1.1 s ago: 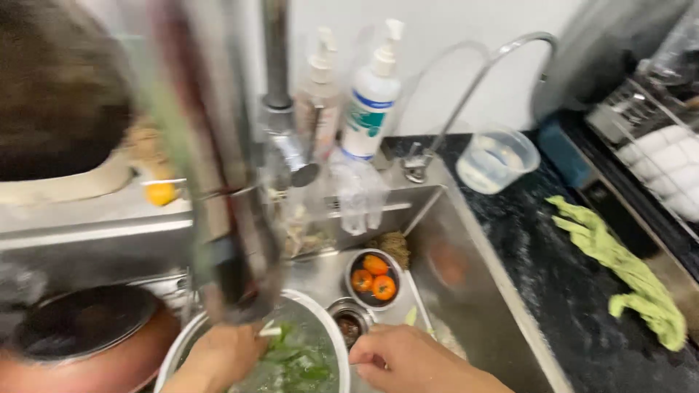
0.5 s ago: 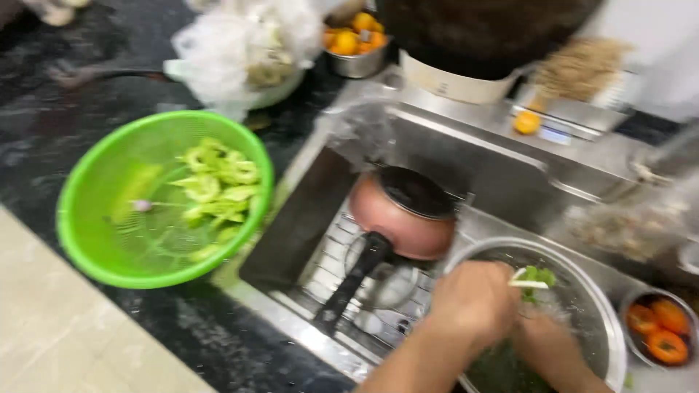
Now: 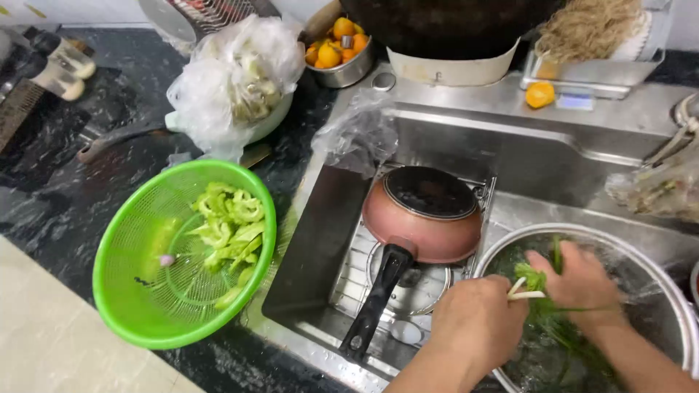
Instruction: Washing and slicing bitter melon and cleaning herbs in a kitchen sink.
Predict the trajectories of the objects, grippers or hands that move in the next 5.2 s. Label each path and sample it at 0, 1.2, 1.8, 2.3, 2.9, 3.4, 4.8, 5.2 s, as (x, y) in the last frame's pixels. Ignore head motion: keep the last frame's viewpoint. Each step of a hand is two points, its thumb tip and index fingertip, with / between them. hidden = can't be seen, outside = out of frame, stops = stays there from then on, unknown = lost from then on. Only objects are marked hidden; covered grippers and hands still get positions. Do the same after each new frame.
small bunch of green herbs with white stalks: (523, 288) (530, 294) (502, 292) (576, 311) (589, 323) (472, 272) (440, 280) (427, 285)
bunch of dark green leafy herbs: (562, 333) (633, 333) (548, 340) (561, 367) (561, 367) (561, 367) (505, 341) (599, 329)
left hand: (513, 301)/(506, 305) (512, 294)/(511, 310) (491, 287)/(497, 296) (570, 321)/(574, 342) (648, 392)/(629, 391) (474, 267)/(499, 281) (444, 275)/(462, 290) (433, 277)/(449, 295)
right hand: (526, 277)/(537, 277) (513, 342)/(531, 327) (556, 346)/(544, 315) (583, 351)/(580, 342) (596, 322)/(592, 333) (504, 317)/(513, 267) (483, 316)/(478, 339) (599, 320)/(581, 328)

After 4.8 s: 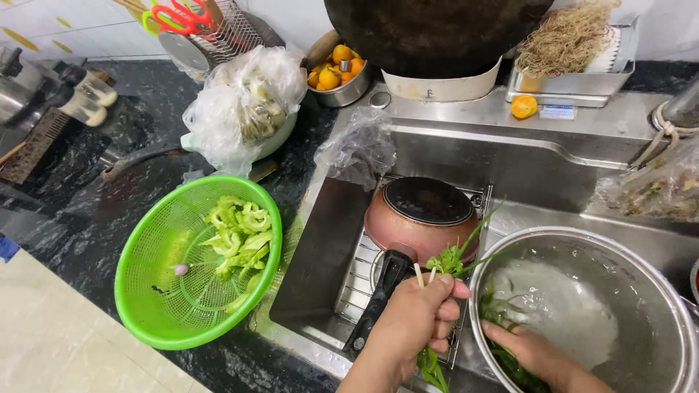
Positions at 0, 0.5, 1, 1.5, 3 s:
small bunch of green herbs with white stalks: (440, 286) (427, 290) (419, 291) (424, 289) (443, 294)
bunch of dark green leafy herbs: (509, 349) (605, 338) (630, 324) (657, 309) outside
left hand: (444, 281)/(461, 295) (432, 283)/(448, 299) (421, 285)/(438, 300) (425, 286)/(441, 301) (449, 291)/(462, 309)
right hand: (488, 327)/(485, 351) (607, 331)/(590, 340) unknown

